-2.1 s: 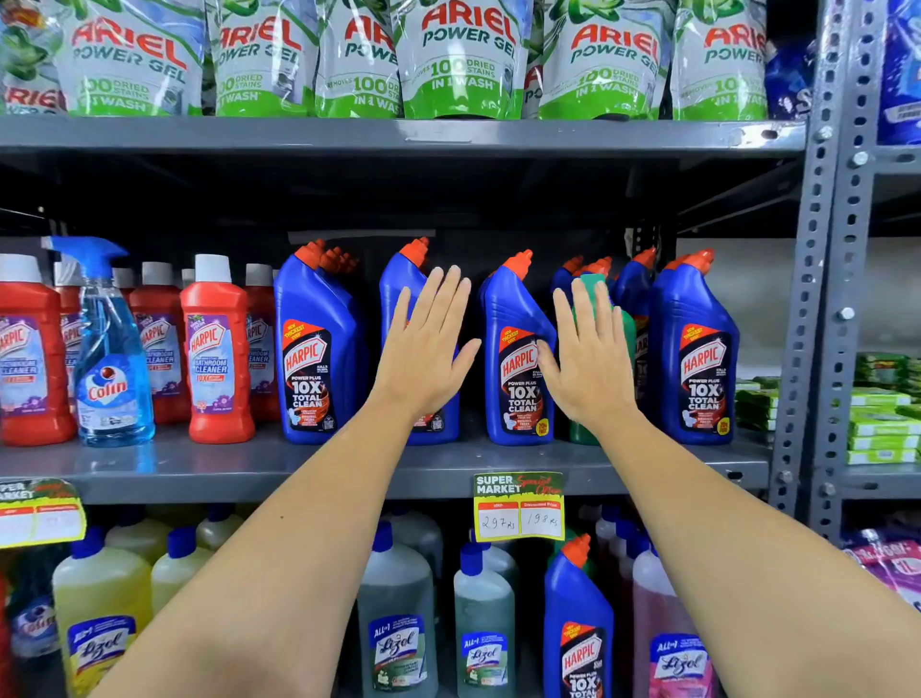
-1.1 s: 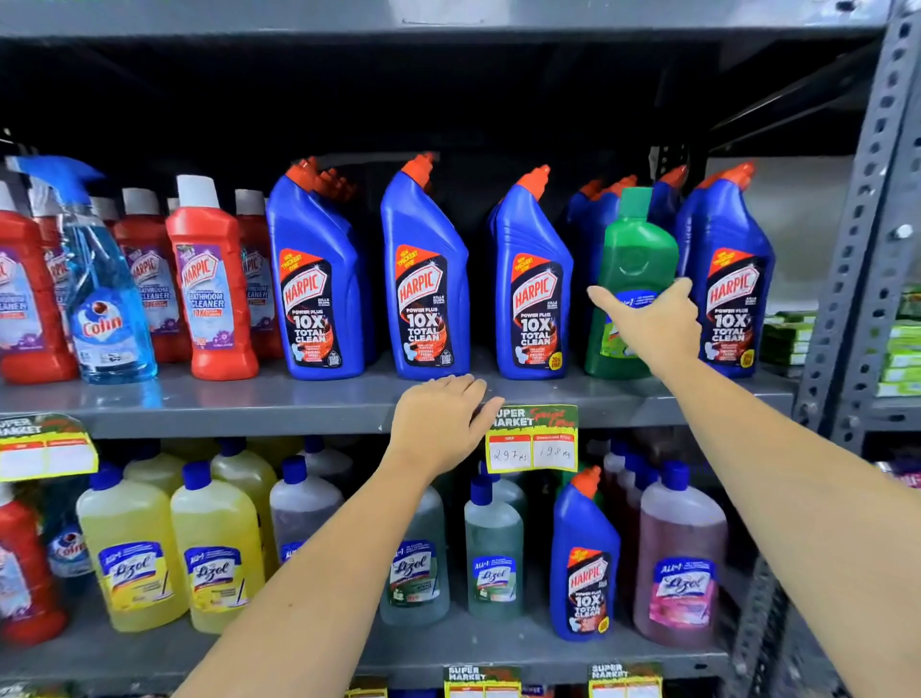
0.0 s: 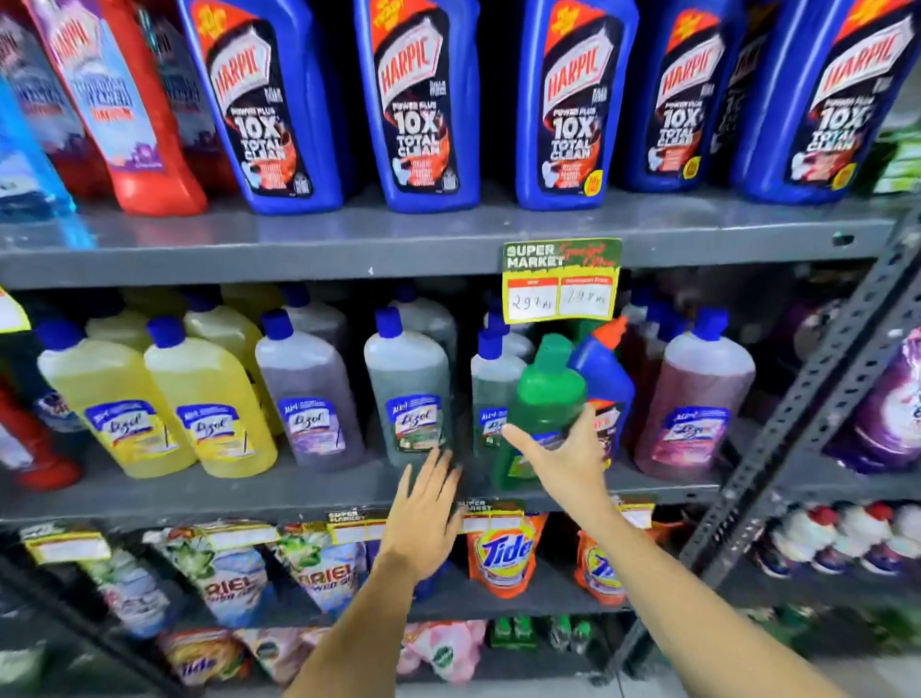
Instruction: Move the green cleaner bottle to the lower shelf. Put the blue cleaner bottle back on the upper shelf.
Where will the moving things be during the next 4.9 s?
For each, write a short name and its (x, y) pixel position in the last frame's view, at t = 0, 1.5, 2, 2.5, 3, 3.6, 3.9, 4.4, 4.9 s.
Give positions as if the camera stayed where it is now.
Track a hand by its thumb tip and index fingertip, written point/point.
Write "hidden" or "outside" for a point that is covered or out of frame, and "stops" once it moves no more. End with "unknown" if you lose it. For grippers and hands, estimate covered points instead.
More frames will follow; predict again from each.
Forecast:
green Lizol bottle: (541, 414) (513, 424) stops
blue Harpic toilet cleaner bottle: (604, 391) (664, 395) outside (726, 42) (710, 49) (708, 51) (707, 51) (706, 64) (706, 64)
left hand: (461, 506)/(451, 476) (476, 471)/(478, 417) (514, 225)/(499, 221) (509, 227)/(497, 229) (509, 225)/(496, 227) (508, 226)/(498, 226) (510, 222)/(498, 222) (468, 378)/(455, 326) (478, 548)/(457, 512)
right hand: (504, 432)/(549, 401) (584, 425)/(663, 396) (689, 79)/(825, 40) (639, 110)/(778, 68) (629, 161)/(751, 95) (627, 159)/(751, 93) (629, 156)/(751, 97) (551, 376)/(569, 348) (473, 448)/(542, 393)

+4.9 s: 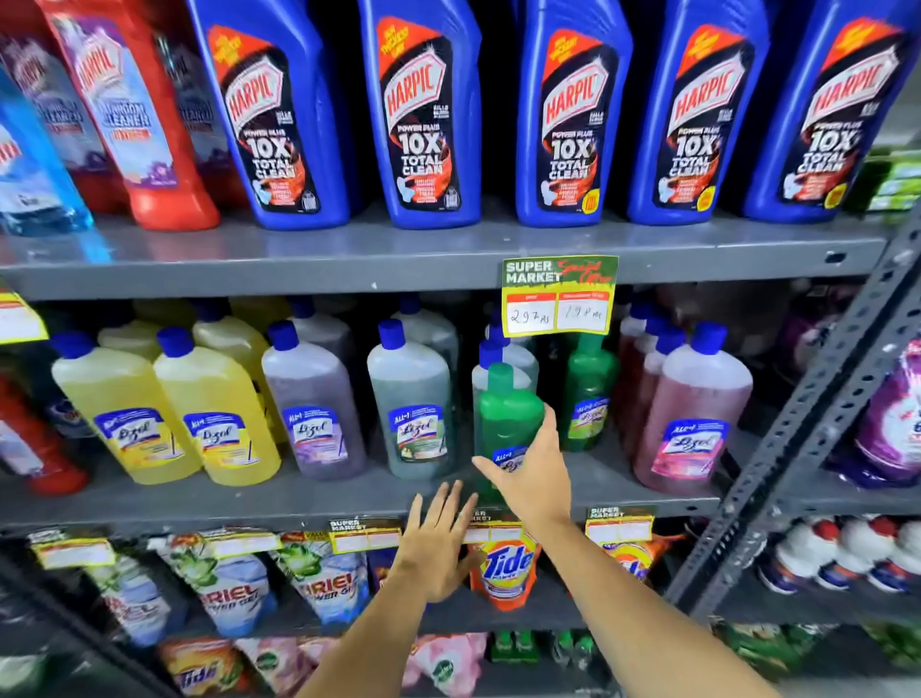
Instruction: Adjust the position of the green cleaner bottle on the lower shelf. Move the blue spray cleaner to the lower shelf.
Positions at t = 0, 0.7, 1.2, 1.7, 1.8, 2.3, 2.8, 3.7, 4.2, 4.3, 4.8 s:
green Lizol bottle: (507, 435) (581, 425) (597, 423) (602, 422) (602, 422) (602, 422) hidden hidden hidden hidden hidden
blue Colin spray bottle: (22, 151) (22, 151) (22, 151) (22, 151) (22, 151) (22, 151) (22, 151) outside outside outside (31, 443)
left hand: (478, 558)/(458, 522) (478, 537)/(459, 527) (486, 538)/(465, 510) (441, 495)/(425, 447) (398, 439)/(382, 389) outside outside outside outside/(3, 461) outside/(36, 491) (14, 554)/(49, 506)
right hand: (473, 459)/(542, 405) (544, 449)/(608, 410) (559, 449)/(619, 410) (511, 437)/(536, 402) (475, 388)/(493, 346) (132, 234)/(133, 131) outside/(40, 89) outside outside outside/(49, 423) (87, 484)/(131, 447)

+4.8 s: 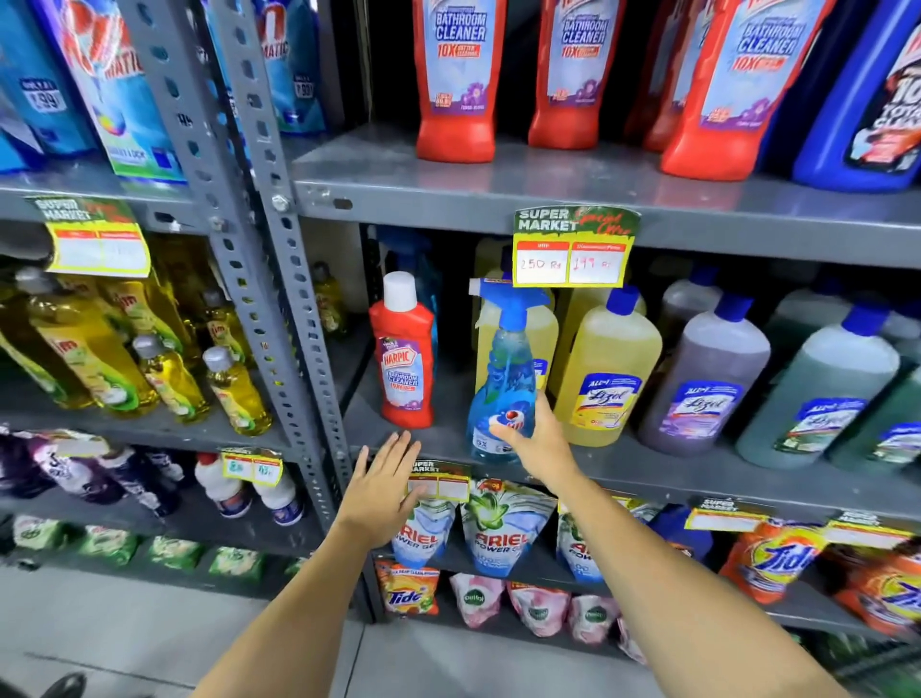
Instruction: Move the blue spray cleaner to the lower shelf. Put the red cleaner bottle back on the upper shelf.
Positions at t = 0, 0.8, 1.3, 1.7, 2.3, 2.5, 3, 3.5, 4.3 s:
red Harpic bathroom cleaner bottle: (404, 354) (404, 354) (402, 354) (395, 284) outside outside outside outside outside
left hand: (425, 482)/(414, 438) (421, 481)/(410, 450) (422, 483)/(414, 439) (430, 469)/(422, 425) (460, 214)/(449, 182) (461, 208)/(450, 185) stops
right hand: (489, 427)/(512, 395) (408, 383)/(443, 345) (402, 373)/(421, 362) (400, 329)/(409, 299) outside (613, 16)/outside (529, 114)/outside (528, 137)/(628, 42) (535, 126)/(631, 37)

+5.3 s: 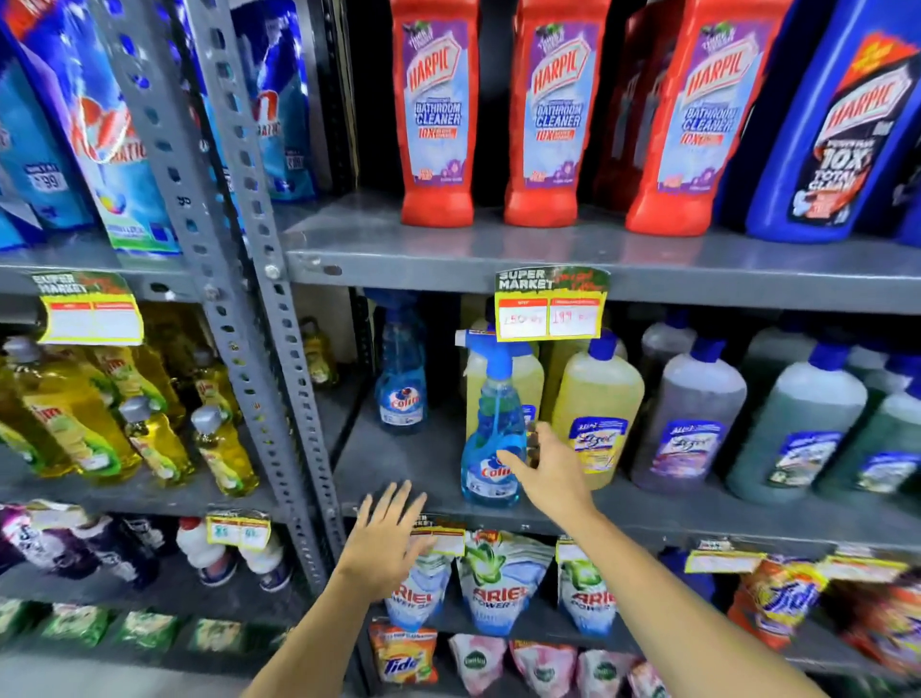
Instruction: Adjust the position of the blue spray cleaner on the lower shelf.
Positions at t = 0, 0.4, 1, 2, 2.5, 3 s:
blue Colin spray bottle: (495, 429) (486, 430) (421, 411) (396, 399) (392, 395) (388, 394)
left hand: (433, 528)/(418, 496) (427, 538)/(415, 514) (427, 539)/(416, 504) (425, 537)/(415, 502) stops
right hand: (498, 452)/(520, 436) (484, 458)/(507, 441) (423, 441)/(449, 423) (394, 438)/(416, 406) (386, 430)/(400, 392) (386, 432)/(400, 394)

